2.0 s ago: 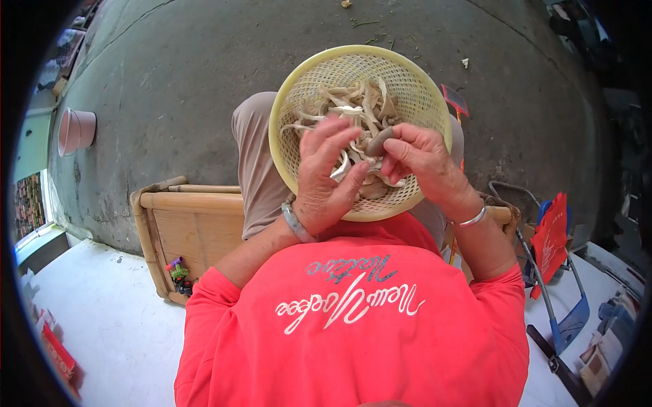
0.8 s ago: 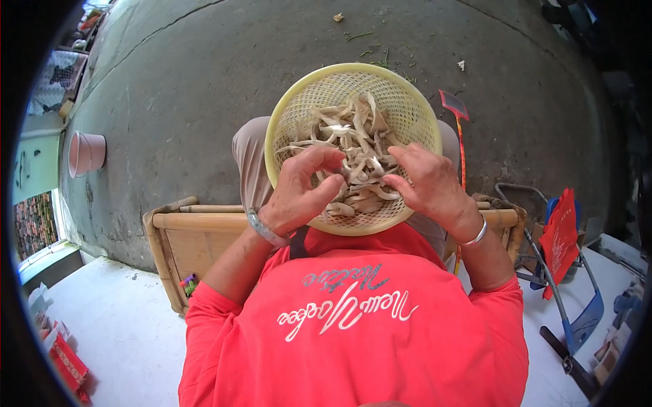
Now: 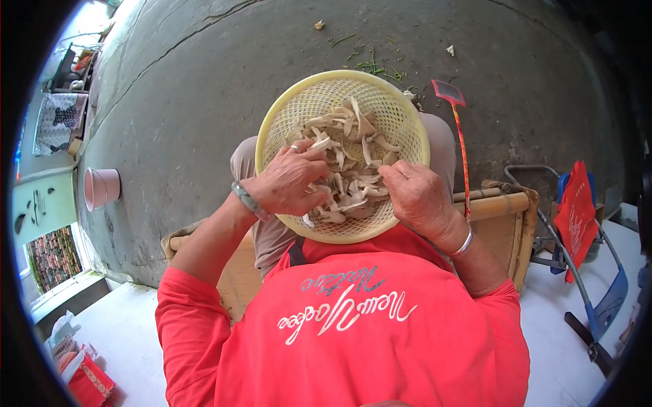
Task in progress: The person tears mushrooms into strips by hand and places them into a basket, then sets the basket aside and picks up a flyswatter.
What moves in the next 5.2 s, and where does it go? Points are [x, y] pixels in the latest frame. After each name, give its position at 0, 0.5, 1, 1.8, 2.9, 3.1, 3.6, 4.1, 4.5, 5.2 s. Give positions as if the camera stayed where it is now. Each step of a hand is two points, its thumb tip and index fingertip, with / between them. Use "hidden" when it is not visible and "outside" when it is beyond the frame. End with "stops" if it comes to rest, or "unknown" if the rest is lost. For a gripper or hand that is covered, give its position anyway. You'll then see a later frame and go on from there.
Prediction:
beige oyster mushroom strip: hidden [304, 170] [292, 183] [288, 182] hidden hidden hidden hidden hidden hidden
broad beige oyster mushroom piece: hidden hidden hidden hidden hidden hidden [338, 151] [349, 139] hidden hidden
left hand: [322, 196]/[320, 179] [308, 197]/[303, 189] [282, 185]/[281, 182] [282, 185]/[282, 183] [308, 178]/[310, 157] [307, 190]/[306, 169] [320, 220]/[316, 192] [328, 191]/[330, 172] [312, 176]/[313, 153] [341, 203]/[330, 155]
right hand: [393, 180]/[387, 171] [377, 167]/[381, 153] [380, 169]/[369, 159] [341, 144]/[346, 147] [392, 173]/[387, 168] [390, 172]/[389, 168] [347, 158]/[341, 147] [355, 138]/[348, 138] [364, 184]/[360, 160] [348, 181]/[346, 172]

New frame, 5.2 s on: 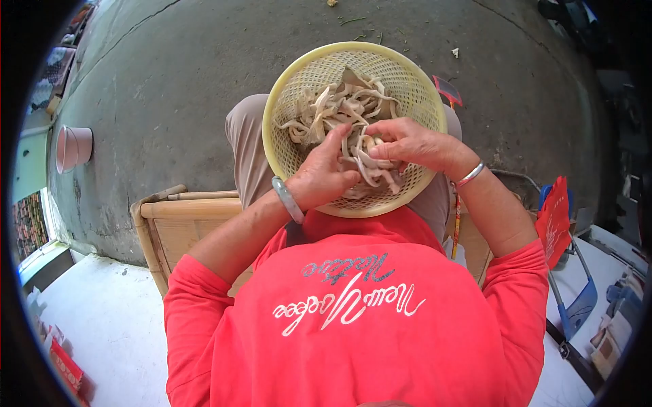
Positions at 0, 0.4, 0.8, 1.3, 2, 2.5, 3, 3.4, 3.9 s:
yellow plastic mesh basket: [354, 129] [354, 129] [354, 129] [354, 129] [354, 129] [355, 127] [353, 127] [323, 92] [231, 35]
red long-handled flyswatter: [452, 108] [452, 108] [452, 108] [452, 108] [452, 108] [452, 108] [452, 108] [475, 159] [461, 160]
white-stemmed oyster mushroom piece: [375, 149] [394, 128] [385, 116] [390, 105] [359, 131] hidden hidden hidden hidden
left hand: [356, 174]/[350, 123] [340, 143]/[349, 126] [348, 147]/[357, 134] [351, 168]/[356, 153] [360, 153]/[361, 152] [276, 160]/[266, 126] [299, 164]/[305, 148] [272, 160]/[272, 125] [205, 107]/[208, 89]
right hand: [372, 151]/[364, 143] [397, 115]/[375, 115] [404, 121]/[380, 99] [406, 117]/[389, 86] [391, 138]/[379, 114] [423, 156]/[418, 138] [432, 163]/[426, 151] [473, 199]/[481, 185] [448, 233]/[458, 214]

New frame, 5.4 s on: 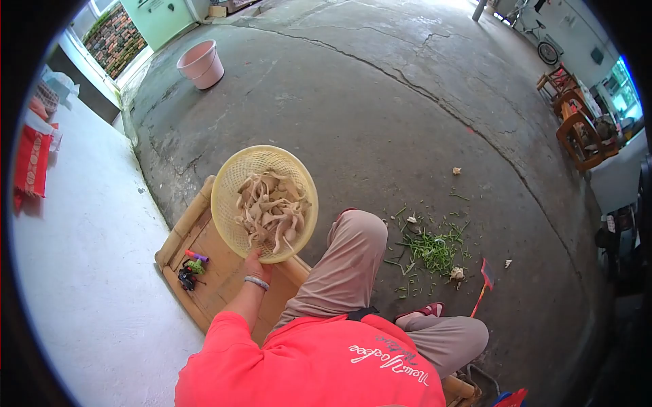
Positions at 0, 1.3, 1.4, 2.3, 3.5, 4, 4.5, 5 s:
yellow plastic mesh basket: [264, 203] [270, 204] [270, 204] [270, 203] [271, 204] [275, 201] [207, 211] [183, 180]
red long-handled flyswatter: [477, 305] [476, 310] [475, 310] [476, 310] [475, 309] [488, 298] [543, 253] [506, 83]
left hand: [258, 249]/[260, 242] [260, 248]/[262, 241] [259, 248]/[262, 241] [260, 248]/[262, 240] [261, 248]/[262, 240] [261, 245]/[263, 241] [212, 253]/[213, 250] [185, 213]/[190, 213]
right hand: [464, 331]/[464, 325] [458, 369]/[458, 363] [457, 371]/[458, 364] [452, 379]/[453, 372] [454, 375]/[454, 368] [461, 349]/[459, 343] [495, 316]/[496, 308] [451, 257]/[476, 233]

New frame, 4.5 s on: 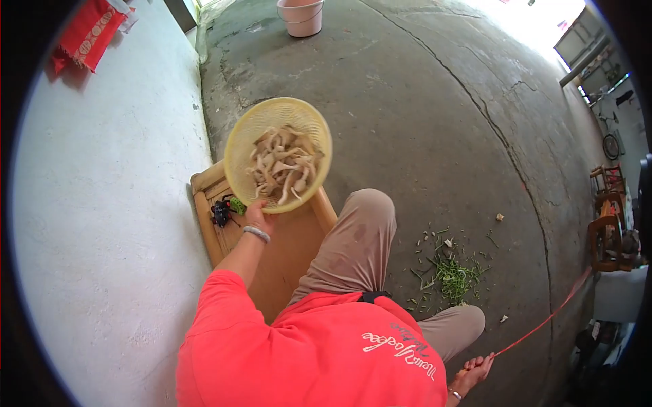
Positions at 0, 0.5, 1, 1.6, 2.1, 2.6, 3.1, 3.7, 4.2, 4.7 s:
yellow plastic mesh basket: [278, 156] [260, 113] [261, 100] [251, 108] [247, 110] [244, 114] [256, 109] [274, 115] [271, 174] [271, 179]
red long-handled flyswatter: [545, 322] [583, 168] [526, 92] [464, 48] [459, 42] [439, 74] [418, 112] [421, 163] [421, 159] [463, 155]
left hand: [265, 199]/[266, 197] [249, 147]/[253, 150] [252, 129]/[253, 133] [242, 139]/[245, 142] [241, 141]/[242, 144] [240, 145]/[241, 148] [248, 141]/[251, 143] [261, 157]/[261, 156] [257, 215]/[257, 213] [248, 221]/[246, 223]
right hand: [491, 357]/[494, 351] [506, 292]/[527, 281] [500, 187]/[512, 173] [461, 101]/[466, 89] [454, 84]/[459, 74] [447, 102]/[447, 100] [435, 150]/[432, 145] [425, 233]/[424, 220] [429, 269]/[432, 249] [451, 290]/[442, 283]

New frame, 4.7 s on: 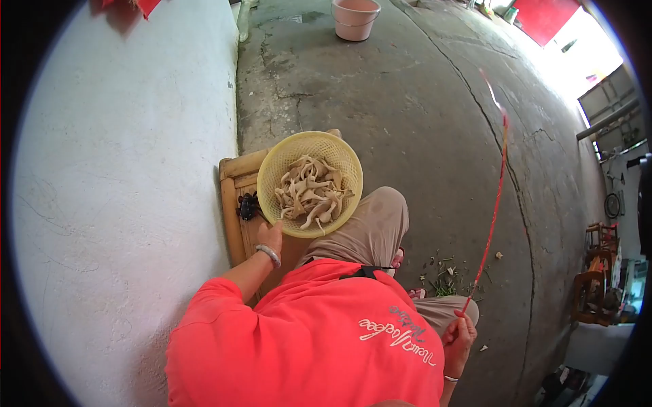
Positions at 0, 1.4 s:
yellow plastic mesh basket: [310, 184] [338, 201]
red long-handled flyswatter: [497, 209] [437, 258]
left hand: [280, 221]/[275, 222] [387, 129]/[390, 123]
right hand: [464, 317]/[457, 311] [447, 347]/[456, 341]

